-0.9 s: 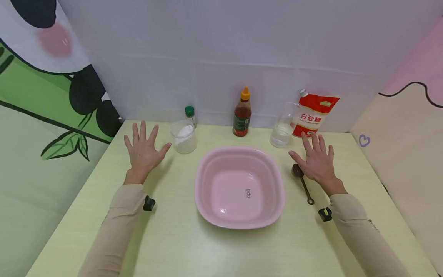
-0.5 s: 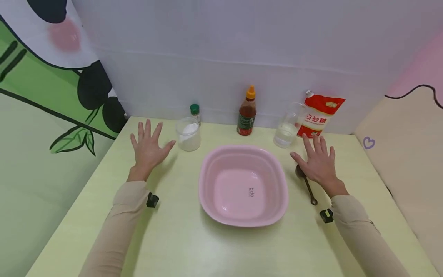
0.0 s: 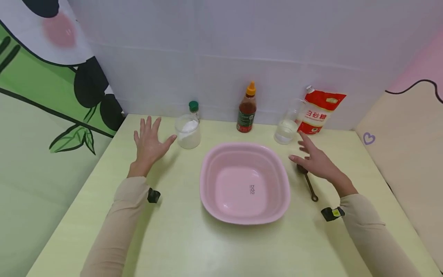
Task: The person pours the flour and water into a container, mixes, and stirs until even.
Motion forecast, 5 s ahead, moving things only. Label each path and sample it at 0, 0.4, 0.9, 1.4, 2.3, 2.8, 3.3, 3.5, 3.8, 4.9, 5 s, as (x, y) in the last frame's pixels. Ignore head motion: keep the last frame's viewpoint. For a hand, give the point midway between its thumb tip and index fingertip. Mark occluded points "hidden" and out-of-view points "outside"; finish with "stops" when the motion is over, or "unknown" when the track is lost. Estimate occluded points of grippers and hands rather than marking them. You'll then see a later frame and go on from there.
clear jar of white flour: (188, 132) (188, 132) (188, 132) (188, 132) (188, 132) (186, 129) (185, 119) (189, 117) (198, 117) (226, 137) (226, 138)
left hand: (162, 127) (165, 127) (172, 124) (179, 124) (181, 126) (179, 123) (181, 118) (183, 117) (194, 119) (225, 139) (226, 140)
right hand: (287, 144) (277, 163) (274, 168) stops

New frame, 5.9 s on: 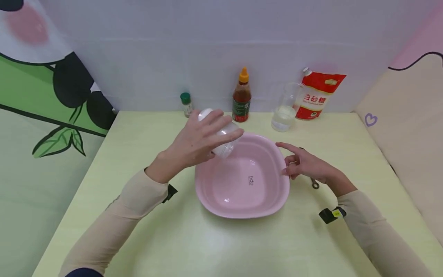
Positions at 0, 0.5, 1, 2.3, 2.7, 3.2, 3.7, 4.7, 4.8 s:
clear jar of white flour: (219, 135) (223, 131) (224, 131) (228, 135) (230, 133) (232, 130) (237, 126) (217, 122) (214, 120)
left hand: (221, 144) (224, 143) (227, 143) (231, 146) (233, 143) (236, 139) (244, 138) (214, 122) (210, 120)

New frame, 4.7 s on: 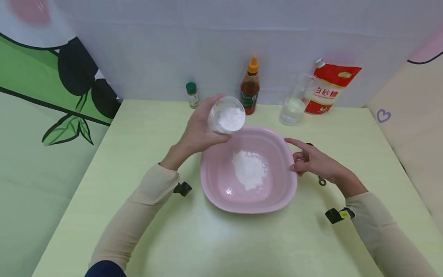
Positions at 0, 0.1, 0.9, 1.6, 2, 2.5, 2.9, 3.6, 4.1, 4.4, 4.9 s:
clear jar of white flour: (226, 116) (223, 114) (192, 109) (186, 109) (185, 113) (186, 117) stops
left hand: (222, 116) (219, 113) (183, 102) (181, 103) (179, 105) (180, 110) (180, 112) (177, 111) (198, 128) (207, 143) (208, 147)

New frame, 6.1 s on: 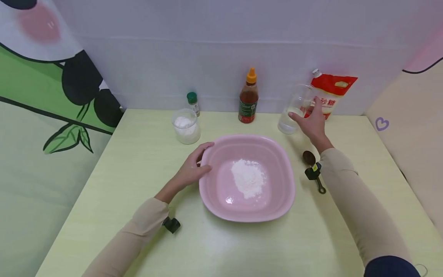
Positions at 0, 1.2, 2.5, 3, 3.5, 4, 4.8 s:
tall clear water cup: (295, 109) (296, 110) (285, 126) (284, 143) (288, 154) (291, 156) (293, 157)
right hand: (294, 104) (290, 98) (272, 113) (264, 137) (265, 150) (266, 156) (268, 156)

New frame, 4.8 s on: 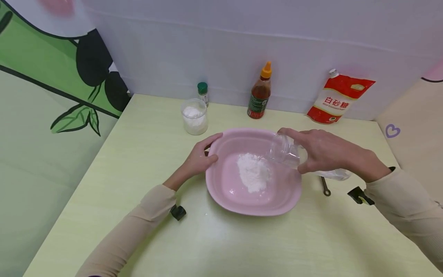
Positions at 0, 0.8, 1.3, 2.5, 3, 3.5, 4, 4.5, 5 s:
tall clear water cup: (309, 158) (311, 155) (310, 154) (310, 161) (311, 162) (322, 162) (322, 160) (317, 160) (314, 159)
right hand: (280, 154) (284, 150) (281, 149) (281, 159) (283, 160) (291, 158) (292, 156) (286, 157) (284, 156)

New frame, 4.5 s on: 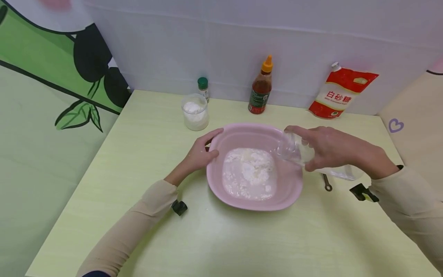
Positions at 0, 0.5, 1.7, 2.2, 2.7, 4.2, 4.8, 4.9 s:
tall clear water cup: (318, 155) (315, 155) (299, 155) (297, 153) (299, 153) (306, 143) (315, 122) (317, 119)
right hand: (287, 153) (284, 152) (272, 150) (270, 149) (272, 149) (281, 133) (304, 105) (307, 101)

